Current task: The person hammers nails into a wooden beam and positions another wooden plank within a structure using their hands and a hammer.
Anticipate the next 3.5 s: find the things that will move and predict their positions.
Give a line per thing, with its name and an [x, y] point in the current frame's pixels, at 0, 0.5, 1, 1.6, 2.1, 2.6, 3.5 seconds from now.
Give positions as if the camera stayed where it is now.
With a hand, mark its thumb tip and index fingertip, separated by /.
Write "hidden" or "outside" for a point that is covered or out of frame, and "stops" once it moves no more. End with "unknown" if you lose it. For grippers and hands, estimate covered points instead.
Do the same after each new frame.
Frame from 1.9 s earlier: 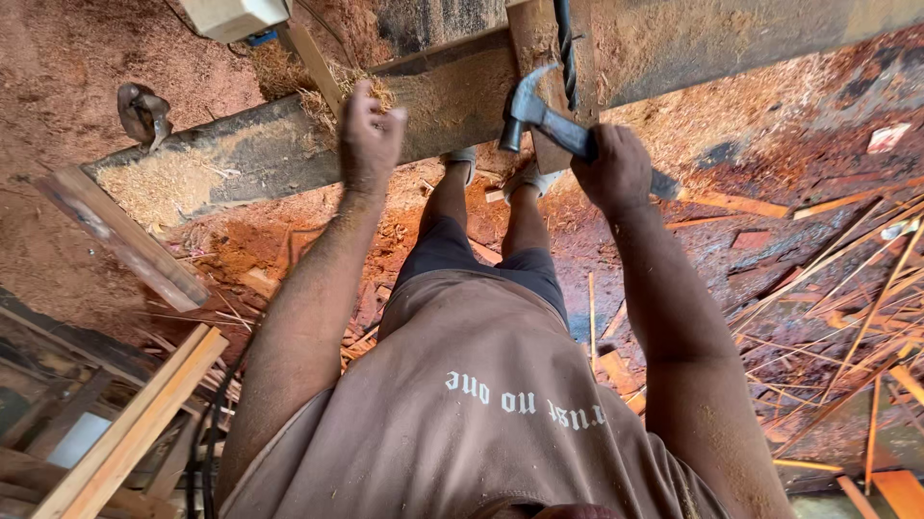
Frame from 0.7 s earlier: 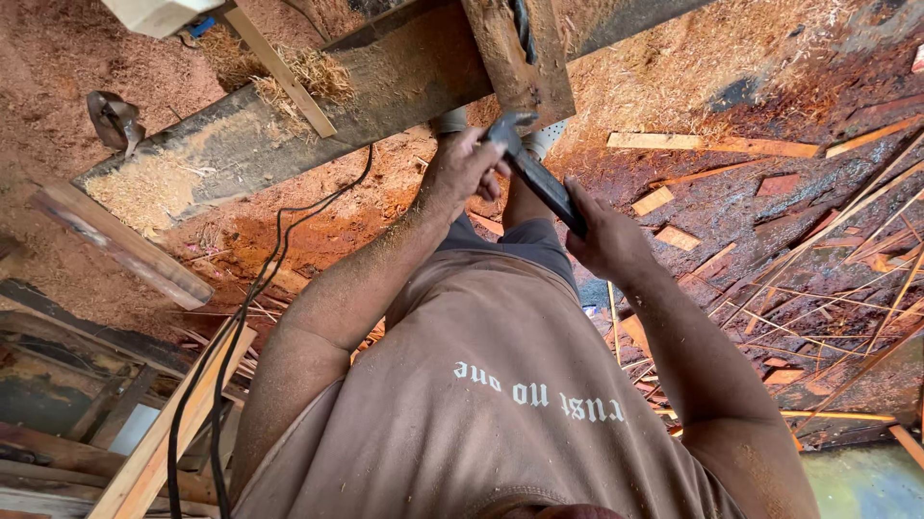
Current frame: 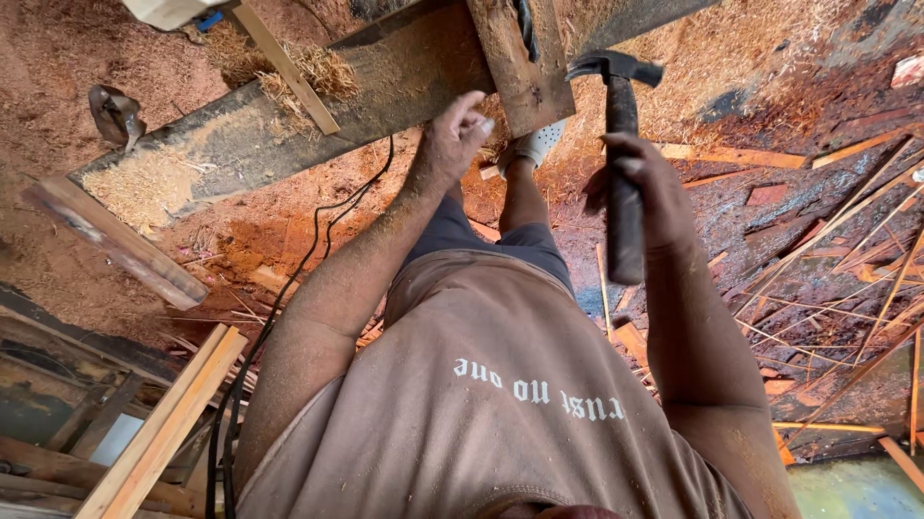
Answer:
claw hammer with dark handle: [622, 151] [638, 153] [592, 79] [631, 101] [538, 55] [585, 173] [612, 150]
left hand: [489, 124]/[481, 92] [310, 54]/[262, 12] [337, 84]/[300, 42] [337, 79]/[303, 35] [378, 88]/[315, 27] [499, 173]/[502, 156] [395, 71]/[363, 13]
right hand: [627, 162]/[608, 136] [611, 170]/[634, 140] [560, 89]/[572, 80] [597, 107]/[596, 108] [489, 63]/[497, 54] [594, 152]/[575, 151] [585, 175]/[595, 161]

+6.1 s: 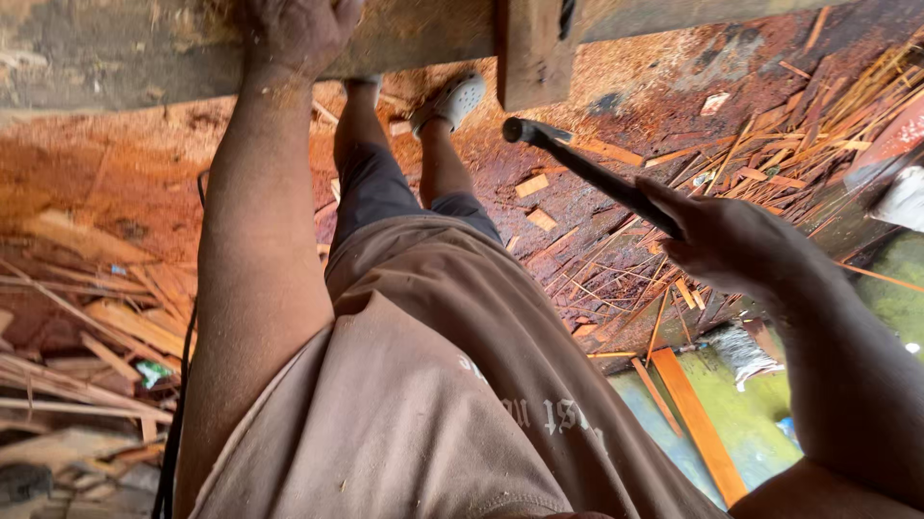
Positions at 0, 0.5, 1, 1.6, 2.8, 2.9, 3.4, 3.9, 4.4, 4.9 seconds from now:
claw hammer with dark handle: [606, 180] [589, 108] [587, 122] [585, 161] [463, 147] [464, 147] [449, 153] [470, 209] [500, 160] [592, 122]
right hand: [673, 246]/[641, 180] [637, 186]/[637, 115] [669, 197]/[667, 146] [751, 234]/[718, 210] [458, 143]/[447, 109] [448, 157]/[443, 113] [432, 179]/[440, 123] [459, 212]/[441, 192] [497, 145]/[463, 159] [529, 205]/[529, 198]

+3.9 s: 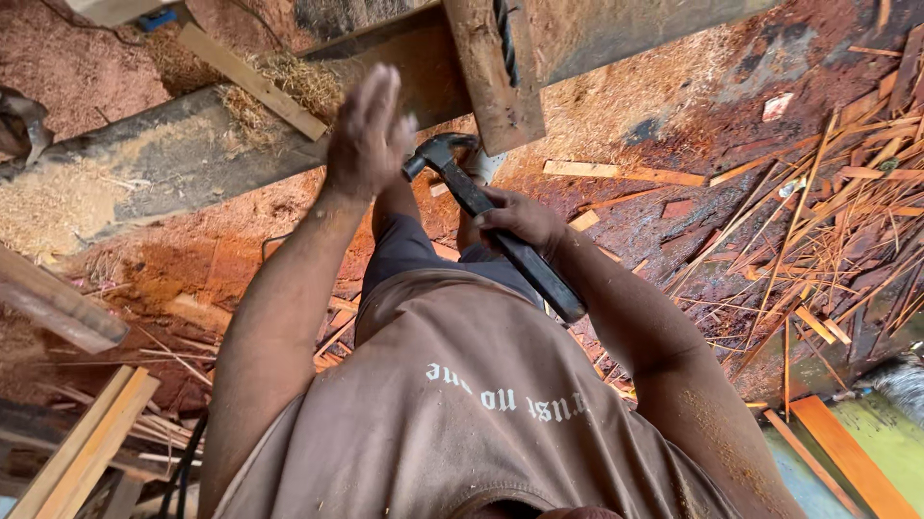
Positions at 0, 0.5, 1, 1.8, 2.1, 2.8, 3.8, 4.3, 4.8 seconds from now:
claw hammer with dark handle: [491, 219] [491, 163] [552, 109] [536, 136] [501, 147] [552, 156] [503, 170] [475, 157] [437, 163]
left hand: [410, 114]/[392, 62] [545, 243]/[561, 225] [587, 122]/[593, 115] [577, 166]/[575, 163] [515, 153]/[514, 148] [593, 195]/[582, 189] [522, 166]/[518, 157] [479, 140]/[458, 129] [442, 149]/[428, 142]
right hand: [477, 222]/[465, 208] [498, 155]/[471, 173] [575, 219]/[577, 213] [595, 221]/[591, 219] [593, 208]/[593, 202] [587, 197]/[591, 188] [410, 235]/[414, 150] [522, 165]/[525, 129] [476, 141]/[472, 145]

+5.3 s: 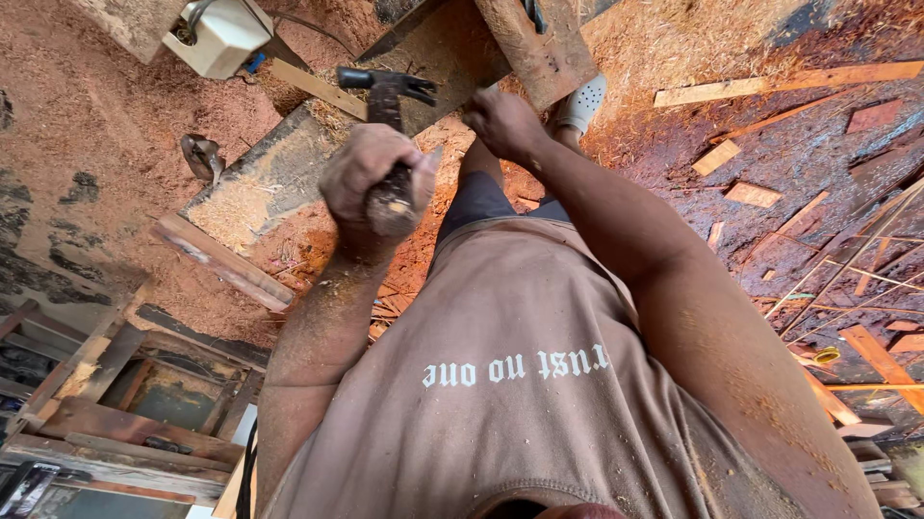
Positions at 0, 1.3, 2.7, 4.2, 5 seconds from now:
claw hammer with dark handle: [387, 144] [694, 63] [669, 1] [733, 46] [639, 121]
left hand: [425, 154]/[407, 152] [413, 28]/[423, 2] [500, 75]/[510, 36] [478, 36]/[485, 17] [592, 89]/[581, 104]
right hand: [468, 117]/[475, 116] [657, 74]/[674, 38] outside outside [666, 174]/[652, 160]

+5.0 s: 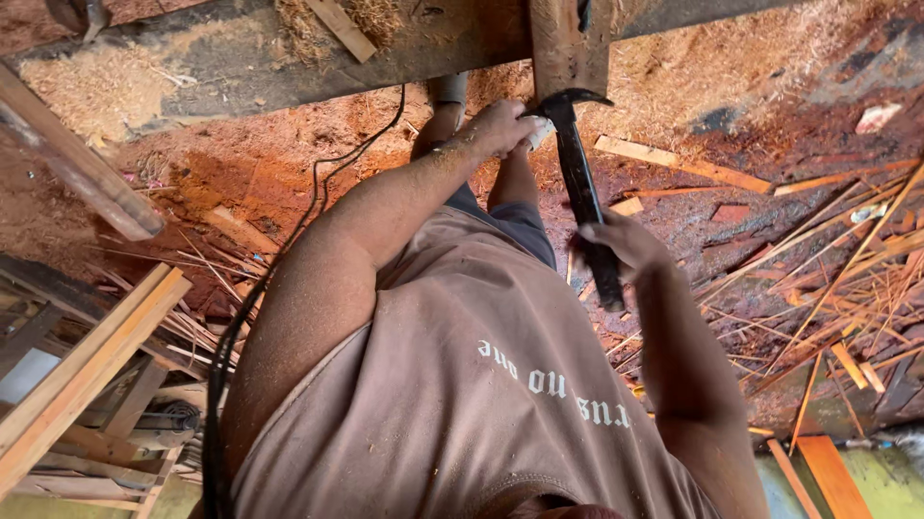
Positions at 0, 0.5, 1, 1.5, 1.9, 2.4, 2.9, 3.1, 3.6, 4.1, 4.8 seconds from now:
claw hammer with dark handle: [582, 195] [564, 119] [536, 84] [507, 84] [516, 72] [561, 133] [558, 6] outside [656, 27] stops
right hand: [582, 236]/[572, 214] [550, 151]/[559, 132] [533, 114]/[538, 98] [509, 112]/[518, 88] [511, 104]/[520, 86] [542, 151]/[551, 146] outside [579, 25]/[606, 7] [550, 209]/[548, 213] [611, 240]/[601, 241] [747, 249]/[725, 247]

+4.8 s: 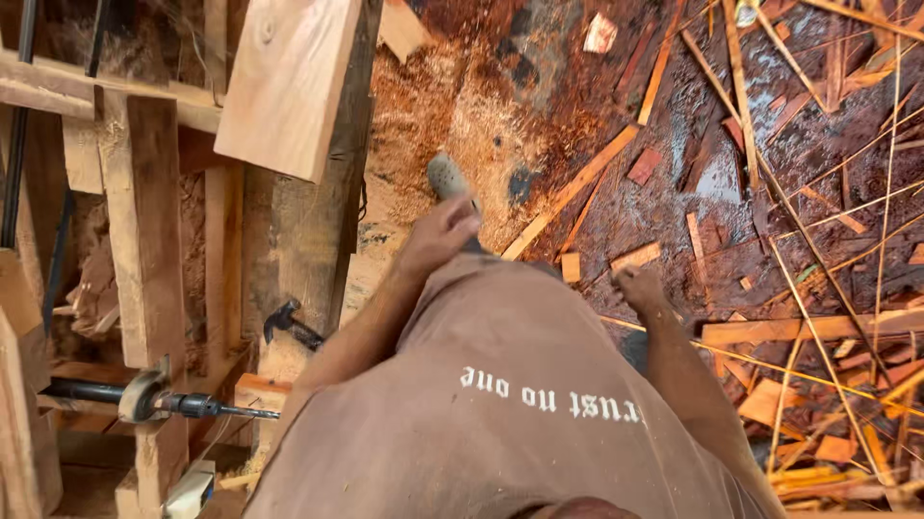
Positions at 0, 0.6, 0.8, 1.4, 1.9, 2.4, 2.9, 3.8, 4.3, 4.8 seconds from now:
thin orange wooden strip: hidden outside outside outside outside [385, 241] [379, 456] [360, 458] [333, 484] [329, 446]
left hand: [476, 226]/[479, 199] [477, 49]/[467, 21] [472, 82]/[457, 52] [473, 106]/[457, 95] [480, 73]/[456, 45] [470, 182]/[472, 173] [414, 375]/[409, 363] [442, 388]/[432, 395] [449, 384]/[433, 377] [433, 372]/[424, 371]
right hand: [608, 273]/[605, 282] [619, 84]/[626, 93] [607, 69]/[610, 69] outside [605, 41]/[608, 50] [519, 166]/[537, 172] [457, 302]/[463, 298] [424, 259]/[428, 246] [427, 370]/[414, 374] [390, 367]/[393, 364]

